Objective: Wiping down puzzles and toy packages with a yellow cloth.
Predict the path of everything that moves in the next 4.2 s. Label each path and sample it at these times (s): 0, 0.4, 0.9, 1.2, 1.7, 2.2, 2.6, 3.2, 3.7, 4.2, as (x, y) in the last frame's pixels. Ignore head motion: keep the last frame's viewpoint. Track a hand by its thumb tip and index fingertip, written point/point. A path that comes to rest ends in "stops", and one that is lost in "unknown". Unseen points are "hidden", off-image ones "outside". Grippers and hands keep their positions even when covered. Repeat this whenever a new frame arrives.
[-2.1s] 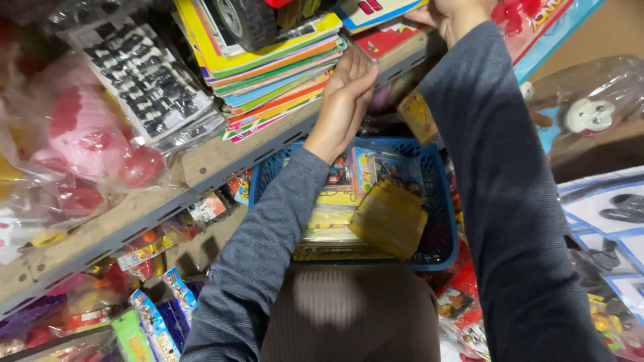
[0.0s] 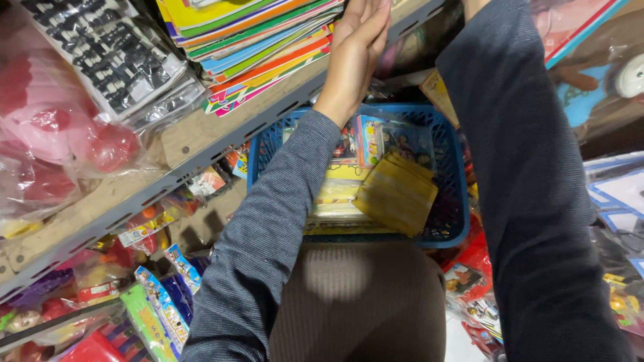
yellow cloth: (396, 194) (396, 194) (396, 194) (396, 194) (384, 202) (408, 192) (439, 181) (452, 179) (457, 182) (458, 192)
stack of plastic-wrapped puzzles: (337, 186) (337, 186) (337, 186) (337, 186) (337, 186) (346, 184) (354, 189) (360, 183) (356, 184) (353, 191)

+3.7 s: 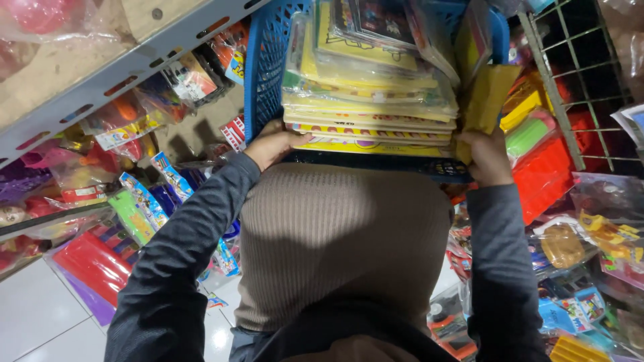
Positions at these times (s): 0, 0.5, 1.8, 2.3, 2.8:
yellow cloth: (486, 106) (486, 116) (493, 141) (516, 144) (535, 148)
yellow-edged picture puzzle board: (372, 148) (366, 150) (366, 152) (381, 155) (391, 162)
left hand: (310, 137)/(314, 121) (305, 136)/(311, 129) (298, 126)/(300, 110) (304, 121)/(303, 107) (298, 125)/(302, 128)
right hand: (460, 133)/(465, 111) (451, 153)/(456, 132) (457, 168)/(453, 162) (481, 173)/(478, 165) (497, 179)/(490, 172)

